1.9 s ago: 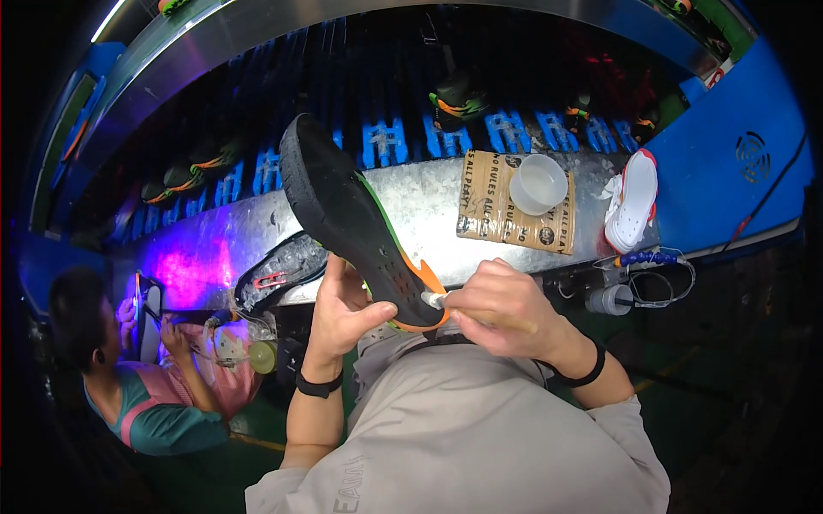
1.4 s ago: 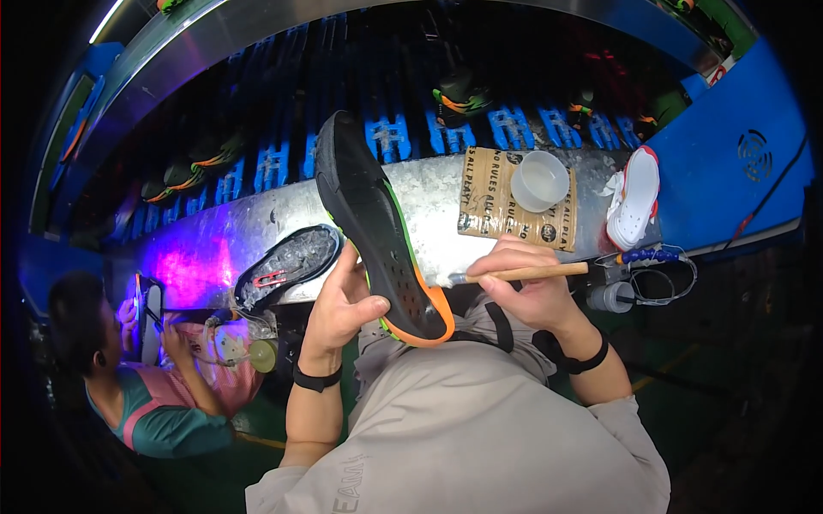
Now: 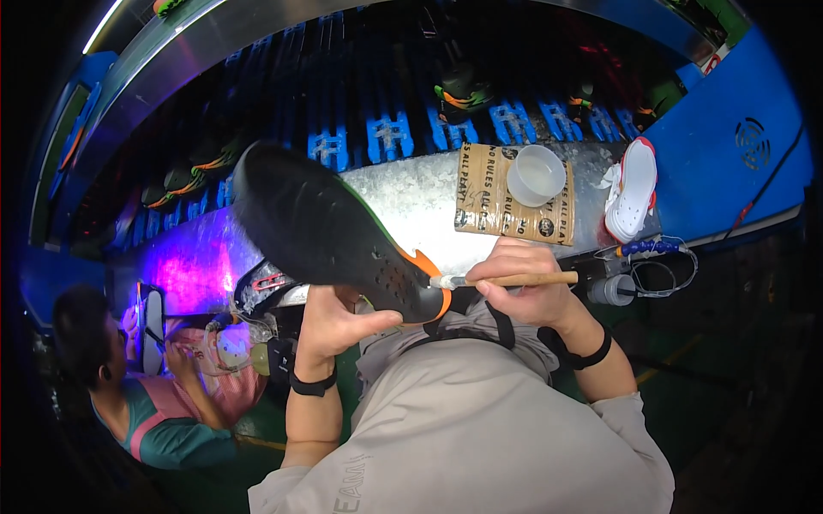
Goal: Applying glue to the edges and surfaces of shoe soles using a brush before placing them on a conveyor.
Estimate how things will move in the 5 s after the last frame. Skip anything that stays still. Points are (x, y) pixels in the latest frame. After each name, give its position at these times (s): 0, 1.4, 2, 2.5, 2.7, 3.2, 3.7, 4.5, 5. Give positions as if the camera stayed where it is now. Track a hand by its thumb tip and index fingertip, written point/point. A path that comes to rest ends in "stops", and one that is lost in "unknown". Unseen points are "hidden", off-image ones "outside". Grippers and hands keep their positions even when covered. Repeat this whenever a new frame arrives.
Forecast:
black sole with orange heel and green trim: (337, 238) (358, 232) (368, 243) (378, 243) (355, 260) (109, 62) (141, 43) (144, 34) (144, 34)
wooden-handled glue brush: (507, 280) (501, 252) (494, 255) (488, 213) (515, 214) (518, 231) (492, 255) (562, 190) (530, 200)
left hand: (402, 321)/(382, 249) (382, 311)/(380, 251) (378, 311)/(390, 259) (378, 300)/(401, 265) (340, 288)/(389, 272) (122, 115)/(145, 81) (145, 60)/(111, 67) (427, 251)/(428, 247) (424, 254)/(425, 245)
right hand: (483, 286)/(477, 282) (477, 265)/(466, 262) (466, 265)/(457, 265) (463, 215)/(456, 211) (508, 211)/(501, 204) (510, 224)/(505, 214) (487, 254)/(483, 240) (538, 206)/(541, 178) (538, 221)/(524, 196)

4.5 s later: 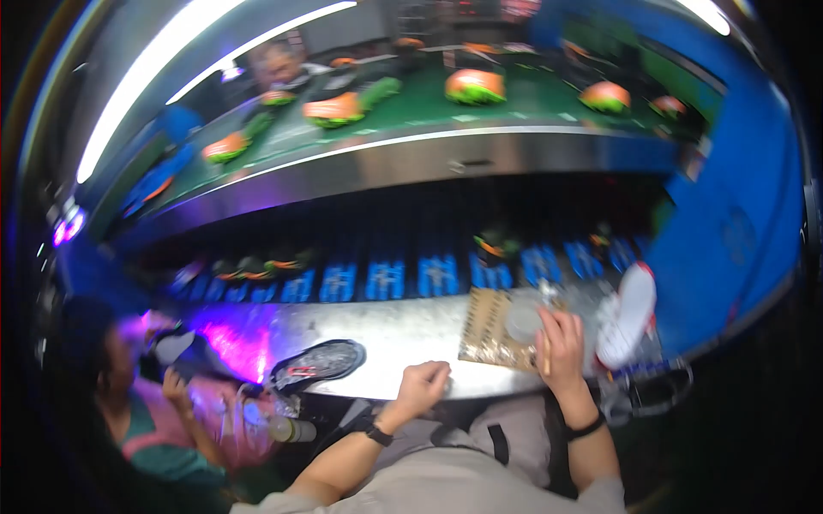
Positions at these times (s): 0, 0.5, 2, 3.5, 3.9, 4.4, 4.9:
black sole with orange heel and green trim: (240, 137) (240, 137) (240, 137) (239, 167) (460, 446) outside outside
wooden-handled glue brush: (553, 324) (529, 333) (521, 328) stops
left hand: (445, 370)/(447, 367) (442, 372)/(445, 366) (426, 363)/(426, 360) (230, 206)/(198, 196) outside/(350, 497) outside outside
right hand: (540, 338)/(543, 313) (542, 350)/(531, 329) (648, 458)/(647, 456) (634, 469)/(629, 457) (617, 348)/(572, 334) (629, 353)/(584, 356) (614, 370)/(567, 366)

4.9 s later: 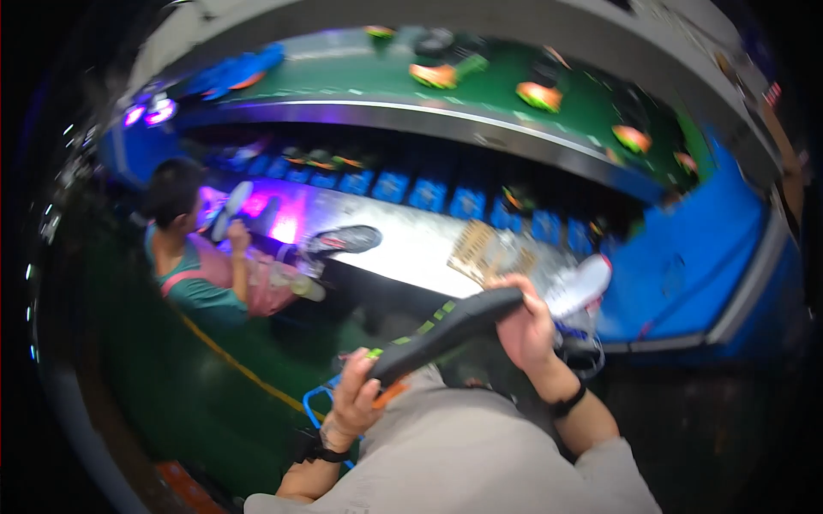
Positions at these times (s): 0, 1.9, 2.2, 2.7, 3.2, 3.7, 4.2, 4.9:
black sole with orange heel and green trim: (437, 337) (369, 68) stops
left hand: (398, 385)/(378, 376) (420, 362)/(413, 363) (383, 351)/(378, 351) (419, 347)/(412, 341) (357, 339)/(353, 338) (376, 404)/(371, 399) (392, 394)/(388, 390) (376, 368)/(375, 366)
right hand: (532, 296)/(508, 281) (519, 431)/(518, 432) (502, 460)/(500, 461) (489, 453)/(487, 451) (473, 453)/(472, 452) (519, 455)/(516, 457) (506, 454)/(503, 456) (483, 457)/(482, 456)

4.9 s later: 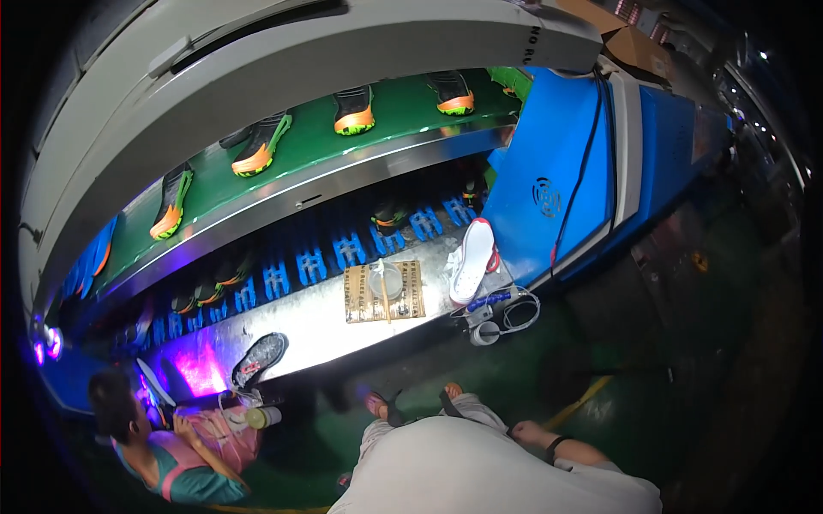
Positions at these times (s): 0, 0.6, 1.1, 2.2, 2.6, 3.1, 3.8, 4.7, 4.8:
wooden-handled glue brush: (385, 290) (385, 290) (386, 291) (336, 297) (355, 308) (458, 297) (471, 277) (394, 308) (379, 308)
left hand: (365, 440)/(364, 439) (348, 455)/(349, 455) (324, 467)/(323, 465) (336, 295)/(348, 289) (360, 304)/(376, 298) (396, 341)/(398, 342) (452, 299)/(460, 309) (387, 294)/(396, 303) (375, 297)/(385, 306)
right hand: (512, 436)/(511, 436) (498, 438)/(500, 438) (402, 316)/(413, 320) (386, 342)/(384, 328) (390, 324)/(386, 306) (453, 301)/(452, 293) (470, 285)/(468, 287) (429, 293)/(410, 291) (418, 291)/(400, 290)

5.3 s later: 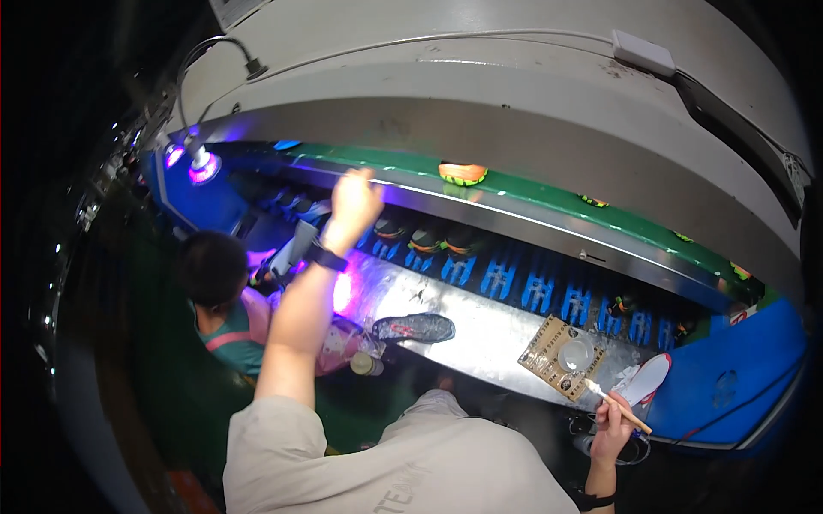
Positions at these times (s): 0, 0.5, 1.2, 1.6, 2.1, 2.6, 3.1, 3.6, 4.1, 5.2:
wooden-handled glue brush: (617, 406) (593, 418) (607, 405) (603, 376) (588, 360) (613, 370) (602, 367) (590, 392) (585, 412) (591, 364)
blue sole with orange trim: (287, 145) (328, 155) (390, 172) (409, 208) (510, 309) (545, 334) (569, 342) (562, 328) (554, 312) (531, 319)
left hand: (381, 190)/(375, 179) (353, 152)/(349, 143) (375, 179)/(378, 184) (372, 225)/(417, 211) (479, 369)/(491, 328) (504, 384)/(516, 341) (521, 398)/(534, 350) (514, 384)/(527, 339) (513, 384)/(521, 322) (484, 372)/(501, 331)
right hand: (613, 405)/(612, 393) (592, 412)/(591, 405) (602, 399)/(596, 393) (602, 373)/(600, 370) (585, 359)/(586, 360) (605, 368)/(603, 359) (590, 366)/(591, 354) (578, 392)/(578, 382) (572, 411)/(570, 401) (586, 366)/(586, 362)

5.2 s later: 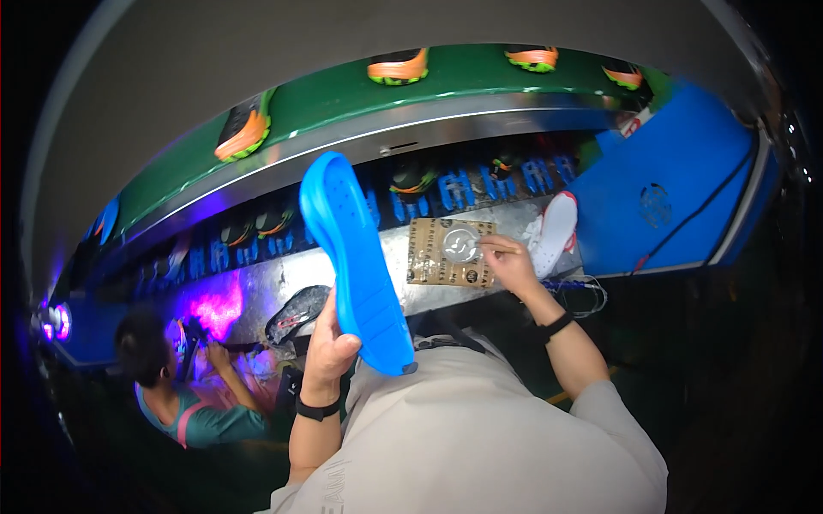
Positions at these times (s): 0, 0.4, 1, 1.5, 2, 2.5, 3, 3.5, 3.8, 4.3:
wooden-handled glue brush: (489, 245) (476, 265) (463, 300) (476, 322) (486, 303) (481, 291) (473, 292) (473, 251) (475, 247) (486, 244)
blue sole with orange trim: (356, 263) (366, 269) (354, 270) (337, 256) (339, 278) hidden hidden hidden hidden hidden
blue sole with orange trim: (108, 220) (108, 220) (108, 220) (108, 220) (108, 220) (108, 220) (124, 228) (139, 235) (274, 336) (359, 319)
left hand: (355, 340)/(360, 275) (363, 351)/(370, 277) (344, 352)/(364, 277) (350, 357)/(349, 267) (312, 343)/(356, 284) (115, 180)/(135, 145) (104, 223)/(114, 220) (123, 271)/(118, 270) (193, 288)/(207, 266) (339, 355)/(360, 301)
right hand: (484, 250)/(482, 245) (462, 274)/(451, 258) (452, 308)/(440, 298) (460, 333)/(447, 323) (479, 310)/(468, 301) (475, 293)/(468, 285) (465, 292)/(461, 285) (474, 260)/(474, 257) (469, 248)/(469, 246) (483, 247)/(482, 241)

